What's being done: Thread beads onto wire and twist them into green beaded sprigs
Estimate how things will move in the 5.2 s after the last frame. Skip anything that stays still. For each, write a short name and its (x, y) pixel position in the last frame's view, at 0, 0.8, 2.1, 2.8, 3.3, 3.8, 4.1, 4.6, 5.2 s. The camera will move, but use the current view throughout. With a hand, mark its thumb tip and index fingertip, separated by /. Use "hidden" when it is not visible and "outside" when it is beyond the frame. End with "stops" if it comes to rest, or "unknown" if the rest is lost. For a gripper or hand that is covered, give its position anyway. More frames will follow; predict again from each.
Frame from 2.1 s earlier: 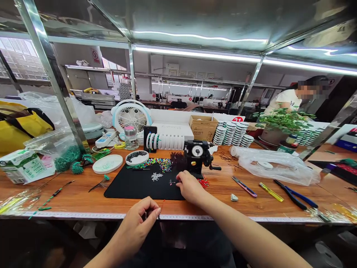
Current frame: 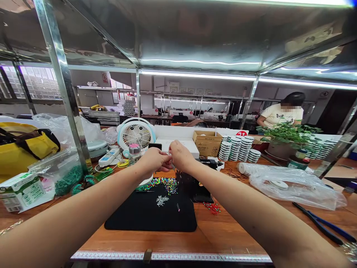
bunch of green beads on wires: (107, 205) (107, 205) (107, 205) (107, 205) (107, 205) (107, 208) (145, 234) outside outside
left hand: (174, 157)/(171, 160) (171, 171)/(170, 174) (172, 172)/(167, 166) (190, 258)/outside outside (109, 210)/(100, 214) (151, 245)/(150, 245) outside outside
right hand: (172, 152)/(170, 151) (171, 151)/(167, 152) (260, 230)/(255, 227) outside outside outside outside outside outside

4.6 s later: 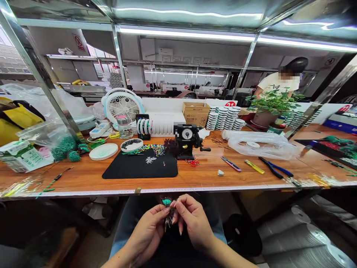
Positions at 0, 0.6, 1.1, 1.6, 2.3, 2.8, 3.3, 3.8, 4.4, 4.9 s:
bunch of green beads on wires: (167, 204) (162, 205) (162, 206) (154, 205) (158, 210) (161, 210) (158, 207) (149, 204) (154, 207) (139, 199)
left hand: (171, 207)/(173, 212) (168, 207)/(167, 213) (168, 208)/(167, 213) (162, 206)/(159, 212) (166, 209)/(162, 217) (169, 212)/(170, 215) (164, 208)/(164, 215) (158, 205)/(153, 214) (161, 208)/(158, 216) (147, 198)/(147, 198)
right hand: (176, 203)/(173, 209) (168, 207)/(168, 215) (170, 203)/(170, 211) (171, 213)/(170, 221) (165, 214)/(163, 218) (167, 204)/(165, 212) (167, 204)/(165, 211) (169, 222)/(170, 223) (168, 212)/(166, 214) (164, 225)/(167, 231)

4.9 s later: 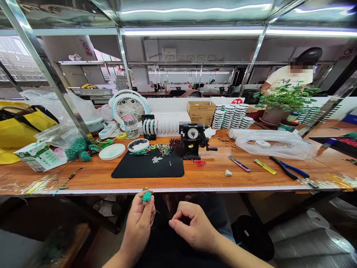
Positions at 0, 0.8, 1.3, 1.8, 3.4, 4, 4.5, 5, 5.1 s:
bunch of green beads on wires: (147, 198) (156, 207) (154, 208) (151, 208) (126, 153) (153, 214) (156, 221) (156, 218) (155, 213)
left hand: (154, 198)/(154, 197) (169, 204)/(169, 220) unknown
right hand: (172, 225)/(175, 231) (172, 235)/(172, 237) (202, 233)/(201, 231) (168, 219)/(172, 220) (170, 229)/(177, 232) (173, 210)/(176, 218) (173, 210)/(176, 218) (170, 205)/(169, 215) (167, 211)/(170, 221)

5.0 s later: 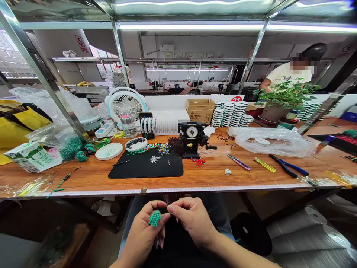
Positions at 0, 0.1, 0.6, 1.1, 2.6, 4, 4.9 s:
bunch of green beads on wires: (155, 219) (153, 214) (158, 208) (156, 203) (158, 205) (161, 207) (155, 212)
left hand: (168, 212)/(169, 208) (167, 207)/(170, 209) (170, 210)/(168, 215) (164, 206)/(164, 213) (164, 211)/(159, 221) (169, 210)/(170, 220) (162, 212)/(161, 223)
right hand: (168, 206)/(168, 216) (166, 212)/(169, 222) (172, 205)/(172, 211) (172, 206)/(171, 214) (170, 209)/(170, 216) (169, 207)/(170, 214) (180, 217)/(178, 226)

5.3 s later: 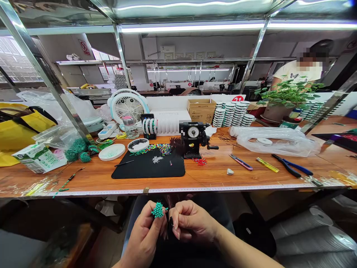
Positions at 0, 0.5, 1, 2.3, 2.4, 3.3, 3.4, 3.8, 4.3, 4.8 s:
bunch of green beads on wires: (158, 211) (155, 210) (161, 207) (158, 203) (158, 203) (159, 204) (160, 204) (160, 206) (163, 207) (159, 208)
right hand: (180, 217)/(178, 227) (175, 215)/(175, 224) (168, 224)/(167, 229) (176, 204)/(179, 209) (176, 204)/(180, 210) (171, 219)/(176, 223) (170, 220)/(176, 223) (169, 210)/(171, 216) (175, 196)/(176, 204) (168, 219)/(169, 223)

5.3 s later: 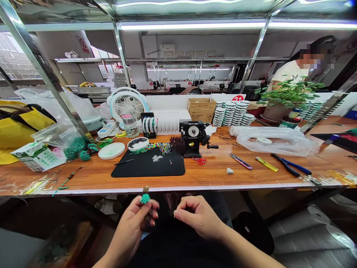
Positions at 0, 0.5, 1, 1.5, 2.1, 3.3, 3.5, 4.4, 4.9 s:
bunch of green beads on wires: (145, 200) (154, 208) (133, 199) (143, 200) (156, 201) (162, 199) (162, 200) (141, 194) (155, 218)
small green beaded strand: hidden hidden hidden (217, 179) (214, 183) (210, 189) (210, 196) hidden hidden
left hand: (153, 200)/(152, 204) (169, 205)/(168, 217) (146, 196)/(141, 189) unknown
right hand: (176, 214)/(180, 221) (174, 234)/(176, 241) (204, 218)/(204, 223) (172, 222)/(170, 203) (172, 210)/(173, 215) (171, 217)/(173, 220) (171, 216)/(173, 220) (176, 214)/(179, 223) (175, 234)/(176, 236)

